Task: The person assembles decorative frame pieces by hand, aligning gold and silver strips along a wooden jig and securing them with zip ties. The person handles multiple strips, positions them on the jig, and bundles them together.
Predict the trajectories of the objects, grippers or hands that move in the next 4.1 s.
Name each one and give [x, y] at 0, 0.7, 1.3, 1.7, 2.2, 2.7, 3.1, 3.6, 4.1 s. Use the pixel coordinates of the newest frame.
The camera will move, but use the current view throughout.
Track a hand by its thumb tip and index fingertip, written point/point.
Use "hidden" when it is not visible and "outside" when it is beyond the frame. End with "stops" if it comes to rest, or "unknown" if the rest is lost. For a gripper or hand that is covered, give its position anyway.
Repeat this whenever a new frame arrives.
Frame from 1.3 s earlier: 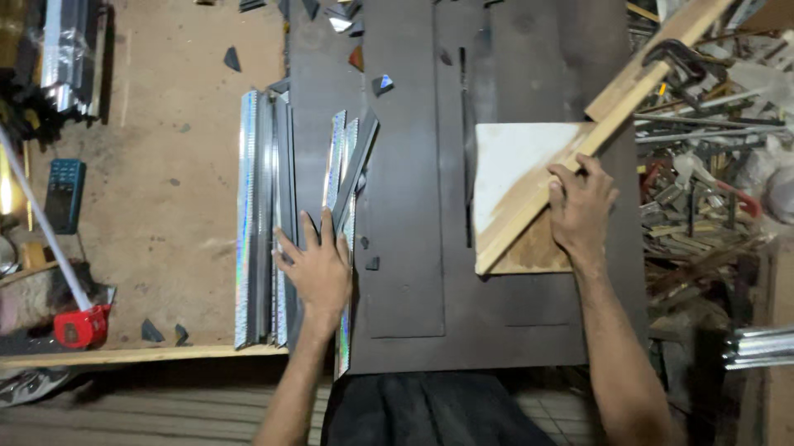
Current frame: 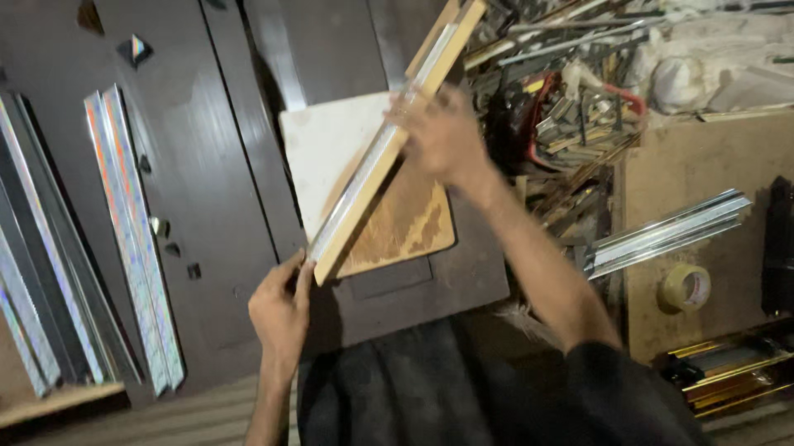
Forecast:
wooden jig with diagonal fence and clamp: [387, 159] [364, 95] [377, 144] [375, 150] [353, 98] [368, 133] [370, 127] [377, 129] [346, 64]
silver holographic frame strip: [378, 146] [360, 77] [388, 292] [378, 297] stops
silver holographic frame strip: [128, 244] [121, 246] [188, 244] [359, 151] [342, 109] [369, 124] [381, 268] [377, 276] [377, 276]
silver holographic frame strip: [146, 238] [146, 238] [146, 238] [146, 238] [146, 238] [151, 243] [264, 252] [375, 112] [332, 70]
left hand: [309, 260]/[299, 250] [131, 272]/[104, 270] [194, 320]/[173, 317] [291, 254]/[284, 249] [269, 234]/[260, 225] [161, 285]/[146, 290] [254, 299]/[219, 295] [304, 226]/[297, 224] [145, 278]/[143, 274]
right hand: [389, 152]/[379, 122] [336, 124]/[337, 112] [355, 316]/[343, 313] [348, 139]/[352, 133] [331, 135]/[309, 125] [358, 181]/[351, 160] [328, 286]/[315, 266] [362, 147]/[360, 121] [325, 87]/[326, 75]

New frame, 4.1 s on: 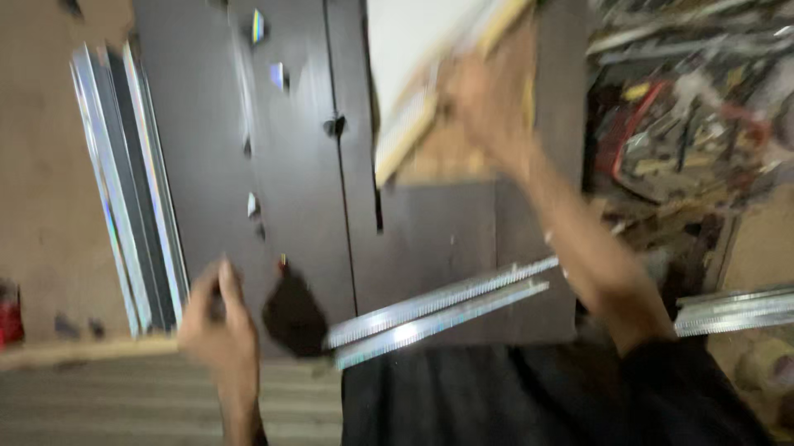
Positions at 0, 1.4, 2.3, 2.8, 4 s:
wooden jig with diagonal fence and clamp: [459, 68] [466, 135] [466, 135] [466, 135] [481, 179]
silver holographic frame strip: [440, 322] [416, 322] [758, 332] outside hidden
silver holographic frame strip: [440, 299] [412, 318] [756, 327] outside hidden
silver holographic frame strip: [440, 72] [419, 325] [760, 337] outside hidden
left hand: [229, 264]/[226, 257] [453, 313]/[448, 271] [468, 295]/[475, 274] [496, 304]/[511, 292] [155, 204]/[111, 200]
right hand: [430, 89]/[433, 75] [456, 387]/[474, 344] [734, 313]/[770, 342] [758, 297]/[773, 294] [487, 184]/[474, 181]

